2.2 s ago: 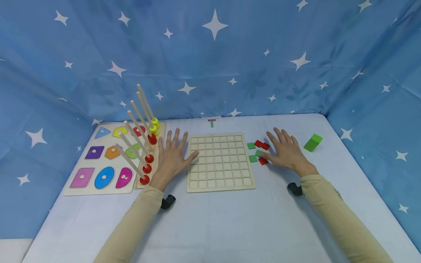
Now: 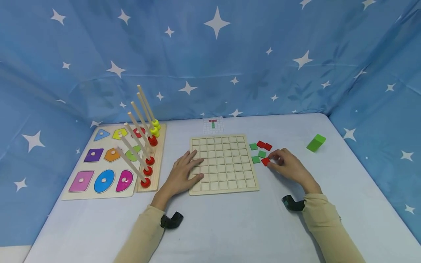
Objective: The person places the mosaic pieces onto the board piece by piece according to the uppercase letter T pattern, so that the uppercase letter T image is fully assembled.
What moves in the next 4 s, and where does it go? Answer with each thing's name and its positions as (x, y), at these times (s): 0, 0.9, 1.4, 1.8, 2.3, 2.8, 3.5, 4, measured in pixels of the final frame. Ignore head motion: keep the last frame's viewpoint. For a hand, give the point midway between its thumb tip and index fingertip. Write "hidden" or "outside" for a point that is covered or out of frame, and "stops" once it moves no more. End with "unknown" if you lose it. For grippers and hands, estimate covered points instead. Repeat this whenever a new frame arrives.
red square mosaic tile: (266, 161) (261, 159) (250, 152) (242, 149) (233, 146) (225, 145) (213, 144) (210, 146)
right hand: (273, 163) (268, 158) (256, 151) (249, 147) (239, 144) (231, 143) (219, 141) (216, 143)

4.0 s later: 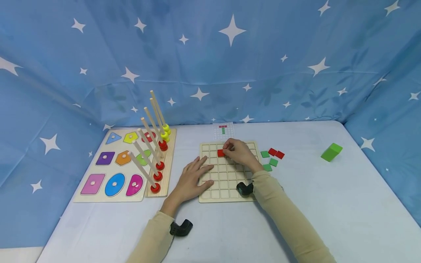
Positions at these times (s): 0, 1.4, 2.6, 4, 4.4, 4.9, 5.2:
red square mosaic tile: (280, 155) (280, 155) (280, 153) (257, 146) (250, 148) (245, 150) (240, 152)
wooden grid mosaic board: (232, 171) (232, 171) (234, 177) stops
right hand: (226, 150) (243, 150) (286, 152) (263, 144) (257, 146) (250, 148) (245, 151)

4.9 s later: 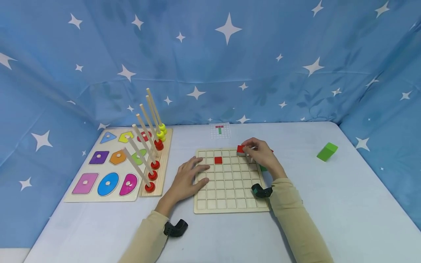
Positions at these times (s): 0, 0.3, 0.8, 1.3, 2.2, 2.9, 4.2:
red square mosaic tile: (241, 149) (236, 151) (231, 155) (228, 159) stops
right hand: (246, 147) (242, 150) (237, 153) (234, 157) (232, 158) (234, 157) (272, 147)

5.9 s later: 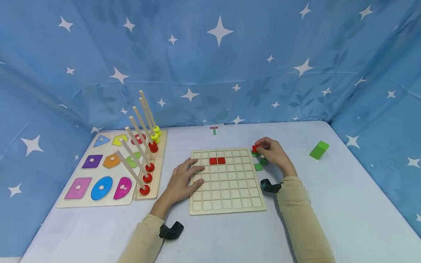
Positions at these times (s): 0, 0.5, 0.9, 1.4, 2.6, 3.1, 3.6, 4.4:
red square mosaic tile: (255, 148) (248, 151) (242, 153) (237, 154) (230, 159) stops
right hand: (260, 147) (252, 149) (247, 150) (241, 152) (234, 157) (233, 158) (233, 158) (254, 150)

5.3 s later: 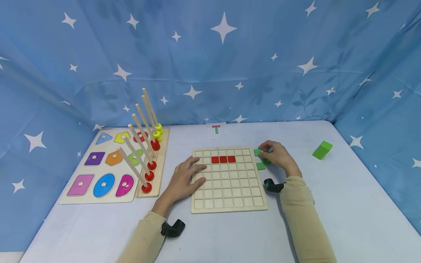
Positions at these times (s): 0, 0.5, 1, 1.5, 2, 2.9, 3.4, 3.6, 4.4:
green square mosaic tile: (258, 152) (258, 152) (256, 151) (250, 151) (246, 153) (240, 154) (236, 155) (235, 156) (227, 161)
right hand: (263, 151) (265, 149) (262, 147) (256, 148) (252, 149) (245, 151) (242, 152) (240, 153) (232, 158)

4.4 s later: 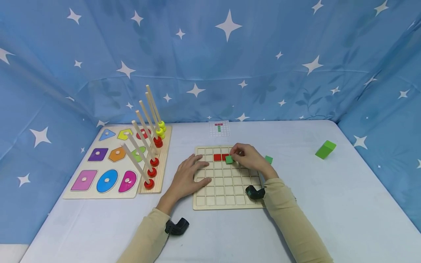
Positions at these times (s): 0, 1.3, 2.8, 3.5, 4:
green square mosaic tile: (269, 159) (269, 159) (269, 155) (267, 156) (261, 155)
right hand: (234, 156) (238, 157) (274, 157) (272, 156) (267, 153)

